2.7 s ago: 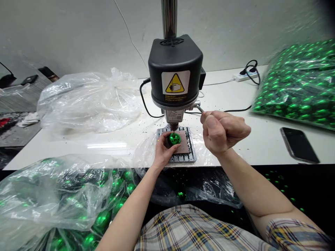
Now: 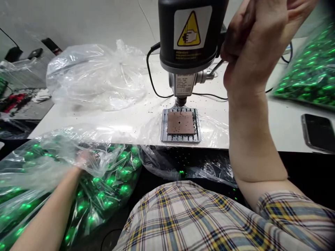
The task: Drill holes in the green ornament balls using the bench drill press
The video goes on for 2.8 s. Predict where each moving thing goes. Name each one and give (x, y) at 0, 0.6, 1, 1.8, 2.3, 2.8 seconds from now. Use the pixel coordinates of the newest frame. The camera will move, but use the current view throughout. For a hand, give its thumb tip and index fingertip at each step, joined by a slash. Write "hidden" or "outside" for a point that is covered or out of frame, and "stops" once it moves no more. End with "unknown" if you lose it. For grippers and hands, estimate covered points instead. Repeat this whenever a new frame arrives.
green ornament ball: hidden (114, 152) (166, 123) (171, 120) (174, 114) (180, 118)
drill press feed lever: (218, 66) (217, 64) (227, 54) (231, 50) (228, 52) (228, 52)
right hand: outside/(253, 9) outside/(257, 20) outside/(247, 28) unknown

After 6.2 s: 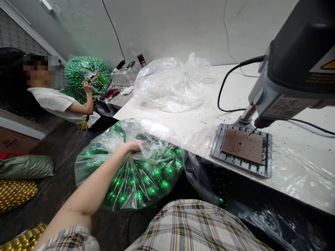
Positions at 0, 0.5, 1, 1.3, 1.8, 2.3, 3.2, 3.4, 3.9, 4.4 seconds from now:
green ornament ball: hidden (137, 150) (215, 146) (226, 136) (238, 130) (246, 134) (243, 130) (246, 133) stops
left hand: (146, 153)/(145, 152) (137, 158)/(142, 149) (213, 139)/(214, 140) (226, 132)/(223, 130) (242, 135)/(234, 124) (250, 142)/(244, 127) (246, 136)/(239, 125) (251, 141)/(243, 127) (252, 144)/(243, 131) (252, 145)/(243, 131)

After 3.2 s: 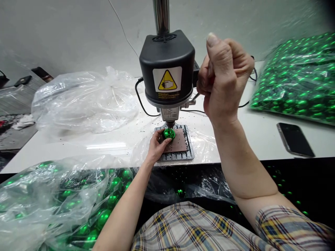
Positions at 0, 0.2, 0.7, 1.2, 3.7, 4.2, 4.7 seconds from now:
green ornament ball: hidden hidden hidden hidden hidden (43, 214) (111, 162)
drill press feed lever: (196, 96) (196, 96) (195, 98) (192, 104) hidden hidden (193, 102)
left hand: (171, 138)/(166, 130) (176, 141)/(168, 131) (178, 142)/(169, 135) (178, 143)/(169, 134) (80, 202)/(82, 197) (53, 215)/(59, 201) (100, 161)/(105, 151)
right hand: (210, 34)/(217, 77) (210, 36)/(218, 77) (209, 47)/(217, 84) (206, 87)/(215, 117) unknown

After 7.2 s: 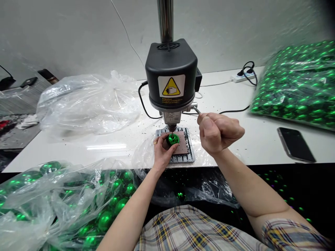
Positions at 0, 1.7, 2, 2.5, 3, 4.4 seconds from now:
green ornament ball: hidden hidden hidden hidden (127, 172) (170, 137)
drill press feed lever: (197, 111) hidden hidden hidden (195, 106) (200, 101)
left hand: (177, 144)/(170, 135) (88, 202)/(88, 196) unknown

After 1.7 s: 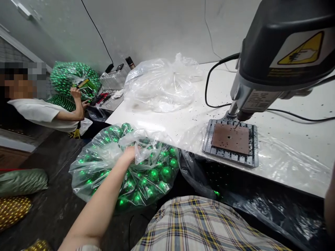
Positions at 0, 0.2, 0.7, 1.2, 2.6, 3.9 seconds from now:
green ornament ball: hidden hidden hidden (189, 141) (229, 126) (232, 131)
drill press feed lever: hidden hidden hidden (334, 77) outside outside

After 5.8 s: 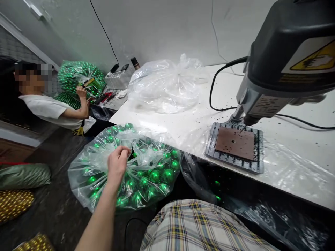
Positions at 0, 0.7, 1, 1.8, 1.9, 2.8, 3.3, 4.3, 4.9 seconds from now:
green ornament ball: hidden hidden (169, 135) (235, 132) (236, 134) stops
drill press feed lever: hidden hidden outside outside outside outside outside outside (334, 102)

